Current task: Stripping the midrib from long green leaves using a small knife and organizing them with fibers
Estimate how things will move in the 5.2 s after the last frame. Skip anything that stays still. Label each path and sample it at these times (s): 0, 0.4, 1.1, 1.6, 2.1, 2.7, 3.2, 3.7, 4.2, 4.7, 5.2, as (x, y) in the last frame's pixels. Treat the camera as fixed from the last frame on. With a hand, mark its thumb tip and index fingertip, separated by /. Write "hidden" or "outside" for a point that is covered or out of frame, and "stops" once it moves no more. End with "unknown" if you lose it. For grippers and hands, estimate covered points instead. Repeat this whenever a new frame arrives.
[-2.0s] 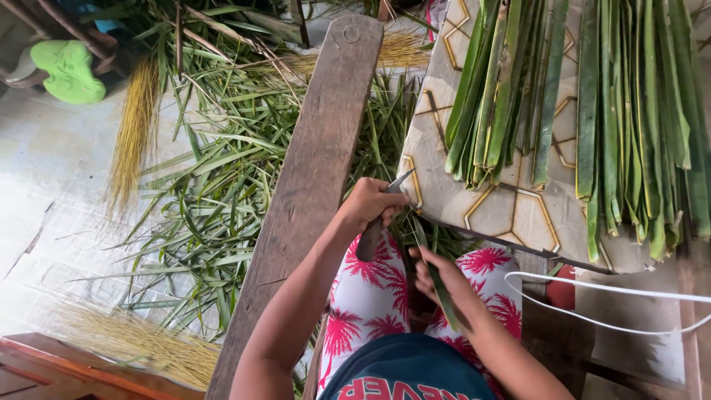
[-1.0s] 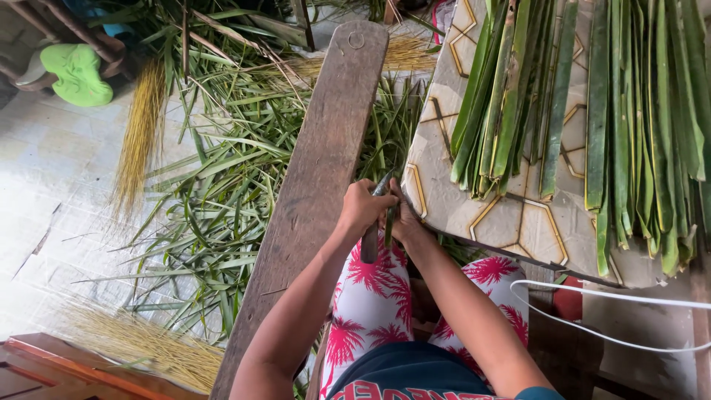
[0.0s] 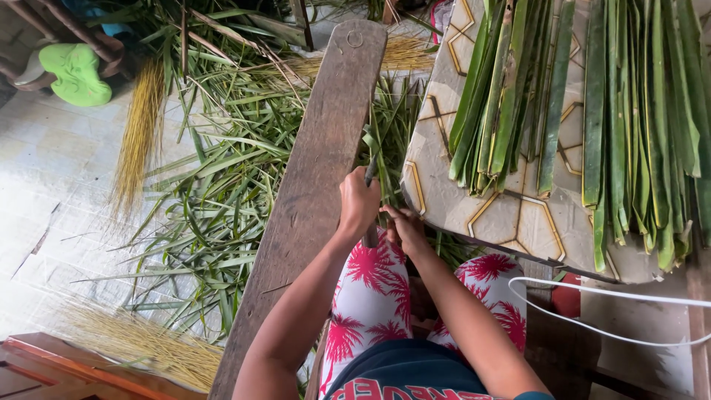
small knife with dark handle: (370, 202) (343, 174) (364, 190) (354, 186) (351, 180) (357, 188) (357, 189) (376, 208) (374, 206) (373, 206) (363, 195)
long green leaf with thin midrib: (382, 183) (367, 188) (370, 147) (375, 157) (362, 168) (406, 151) (406, 117) (386, 135) (382, 127) (379, 125) (373, 128)
left hand: (374, 179)/(376, 173) (347, 154)/(349, 150) (375, 174)/(371, 162) (355, 142)/(358, 146) (347, 151)/(356, 147) (365, 164)/(372, 158) (371, 167)/(379, 157) (394, 184)/(401, 174) (391, 183)/(399, 175) (390, 183)/(396, 176) (379, 173)/(385, 165)
right hand: (382, 203)/(384, 216) (400, 217)/(402, 226) (389, 210)/(373, 214) (390, 191)/(381, 184) (381, 213)/(378, 218) (401, 215)/(396, 203) (413, 189)/(409, 181) (408, 189)/(402, 188) (407, 188)/(401, 187) (409, 189)/(403, 187) (405, 204)/(398, 204)

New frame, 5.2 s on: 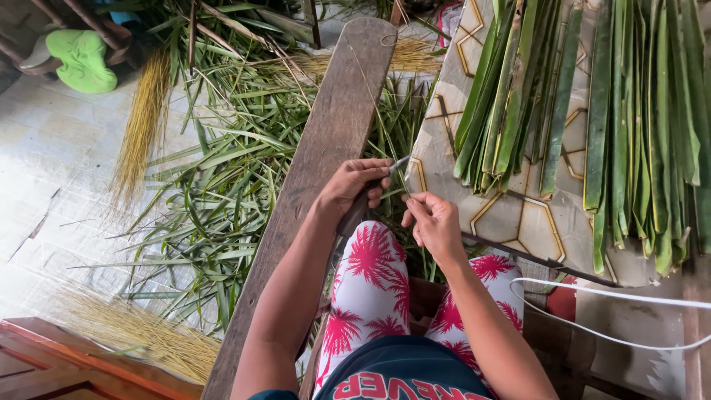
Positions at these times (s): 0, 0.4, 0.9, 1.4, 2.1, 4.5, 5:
small knife with dark handle: (369, 191) (364, 187) (362, 186) (363, 187) (364, 187) (360, 183) (356, 180)
long green leaf with thin midrib: (382, 124) (379, 132) (398, 178) (416, 215) (438, 253) hidden hidden
left hand: (386, 170)/(392, 162) (380, 165)/(386, 157) (376, 161)/(383, 155) (377, 162)/(384, 156) (378, 162)/(384, 155) (372, 156)/(376, 149) (364, 154)/(369, 140)
right hand: (410, 202)/(403, 201) (419, 225)/(412, 221) (449, 277)/(437, 272) (469, 314)/(457, 311) (498, 355)/(487, 349) unknown

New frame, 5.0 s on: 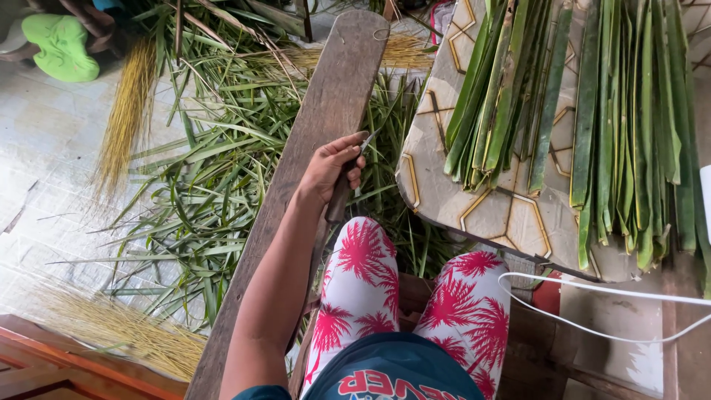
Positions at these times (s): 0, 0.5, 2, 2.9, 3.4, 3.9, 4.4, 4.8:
small knife with dark handle: (348, 174) (348, 176) (370, 186) (366, 189) (361, 184) (355, 183) stops
long green leaf with thin midrib: hidden (485, 292) (382, 122) (361, 108) (361, 123) (377, 154) (391, 184) (402, 205)
left hand: (356, 148)/(361, 134) (356, 150)/(364, 140) (383, 168)/(395, 157) (382, 167)/(389, 161) (375, 160)/(380, 154) (371, 157)/(375, 150) stops

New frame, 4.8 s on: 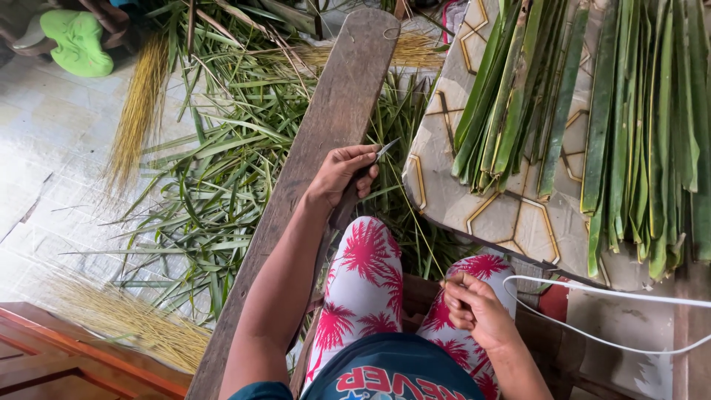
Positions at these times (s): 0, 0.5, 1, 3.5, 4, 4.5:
small knife with dark handle: (358, 181) (355, 179) (354, 180) (345, 164) (349, 99) (325, 165)
long green leaf with thin midrib: (405, 206) (414, 223) (424, 242) hidden hidden (449, 298)
left hand: (371, 155)/(380, 150) (369, 153)/(378, 147) (367, 153)/(375, 146) (349, 133)/(351, 125) (352, 77)/(322, 38) (330, 135)/(331, 147)
right hand: (451, 287)/(447, 283) (464, 321)/(459, 318) (486, 349)/(482, 349) unknown

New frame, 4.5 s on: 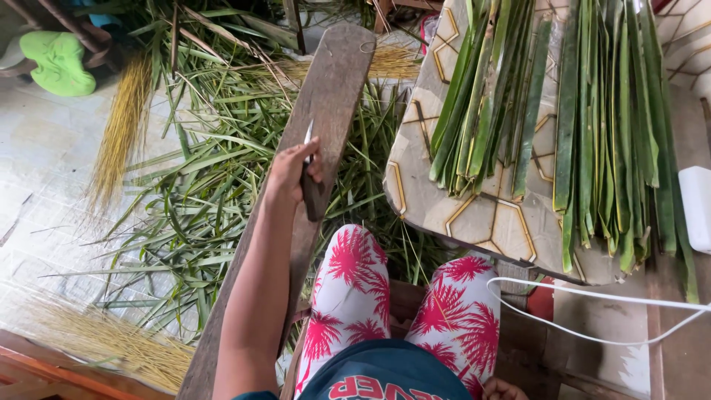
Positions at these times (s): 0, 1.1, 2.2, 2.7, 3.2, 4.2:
small knife with dark handle: (310, 170) (337, 184) (364, 216) (360, 216) (340, 201) (308, 188)
long green leaf with thin midrib: (439, 300) (406, 181) (349, 108) (343, 108) (334, 123) (353, 183)
left hand: (315, 140)/(315, 152) (343, 156)/(351, 149) (381, 194)/(387, 186) (379, 194)/(385, 186) (355, 176)/(360, 167) (314, 159)/(320, 150)
right hand: (485, 396)/(484, 393) (418, 246)/(409, 246) (402, 197)/(394, 209) (401, 201)/(394, 209) (398, 212)/(390, 217) (443, 301)/(435, 293)

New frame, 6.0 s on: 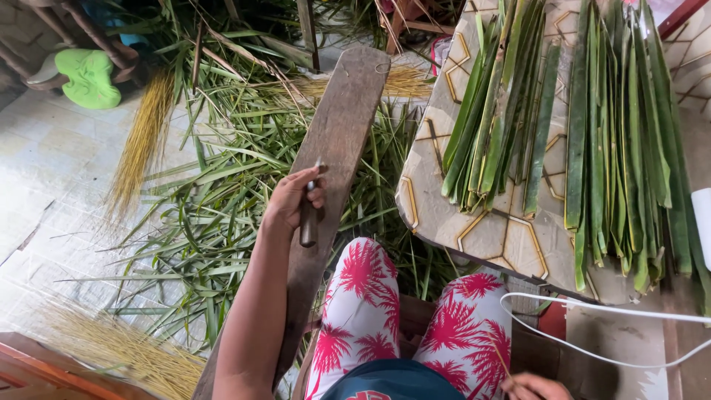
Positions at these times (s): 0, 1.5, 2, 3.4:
small knife with dark handle: (310, 200) (359, 219) (348, 210) (330, 205)
long green leaf with thin midrib: (444, 278) (357, 115) (359, 139) (388, 215)
left hand: (313, 169)/(318, 168) (376, 200)/(386, 192) (363, 188)/(370, 181) (341, 179)/(348, 170)
right hand: (514, 387)/(504, 387) (396, 203)/(393, 202) (400, 230)/(393, 229) (486, 357)/(474, 359)

